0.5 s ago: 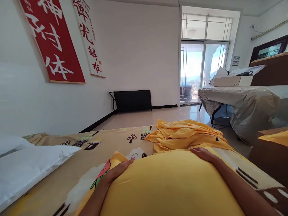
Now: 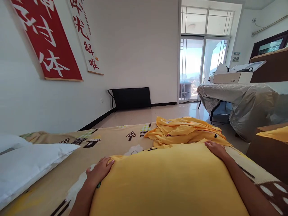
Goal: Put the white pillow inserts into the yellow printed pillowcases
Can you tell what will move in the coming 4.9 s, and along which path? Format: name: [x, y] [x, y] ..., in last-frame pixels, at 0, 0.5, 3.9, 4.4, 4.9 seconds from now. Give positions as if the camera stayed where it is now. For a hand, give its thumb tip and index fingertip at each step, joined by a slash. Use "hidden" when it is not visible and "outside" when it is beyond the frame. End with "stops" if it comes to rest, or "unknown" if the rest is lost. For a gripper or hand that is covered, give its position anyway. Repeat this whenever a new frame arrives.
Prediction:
pillow in yellow printed pillowcase: [166, 183] [166, 182] outside outside outside
left hand: [113, 159]/[113, 159] [169, 194]/[171, 168] unknown
right hand: [205, 142]/[205, 142] [174, 187]/[167, 166] unknown

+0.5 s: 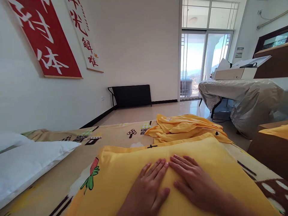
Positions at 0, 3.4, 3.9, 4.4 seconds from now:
pillow in yellow printed pillowcase: [166, 180] hidden outside outside

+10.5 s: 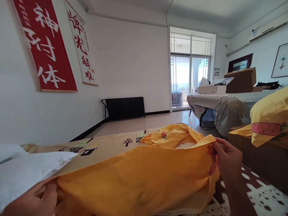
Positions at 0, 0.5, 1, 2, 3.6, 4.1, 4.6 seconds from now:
empty yellow carrot-print pillowcase: [142, 180] [147, 183] [155, 190] [162, 182] hidden [170, 215] outside

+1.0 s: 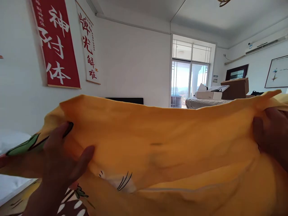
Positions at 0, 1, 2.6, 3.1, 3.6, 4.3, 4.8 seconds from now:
empty yellow carrot-print pillowcase: [158, 159] [158, 177] hidden [163, 200] [162, 203] stops
left hand: [88, 145]/[60, 123] [122, 156]/[123, 145] unknown
right hand: [253, 117]/[258, 110] [194, 148]/[190, 140] unknown

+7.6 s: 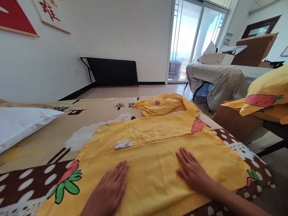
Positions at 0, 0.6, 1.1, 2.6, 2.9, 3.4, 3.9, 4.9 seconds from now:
left hand: [123, 183]/[128, 166] [148, 135]/[148, 129] [102, 134]/[102, 131] [147, 113]/[146, 113] [136, 119]/[136, 116] [139, 127]/[140, 122] [103, 135]/[106, 130] [108, 142]/[108, 135]
right hand: [180, 169]/[178, 152] [148, 134]/[148, 133] [189, 118]/[191, 115] unknown

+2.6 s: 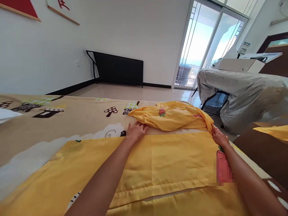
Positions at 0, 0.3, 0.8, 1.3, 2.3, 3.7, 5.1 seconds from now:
left hand: [147, 128]/[146, 127] [129, 138]/[130, 131] [131, 154]/[134, 144] [59, 171]/[73, 155] [64, 187]/[74, 166] [61, 187]/[70, 168] [160, 191]/[160, 162]

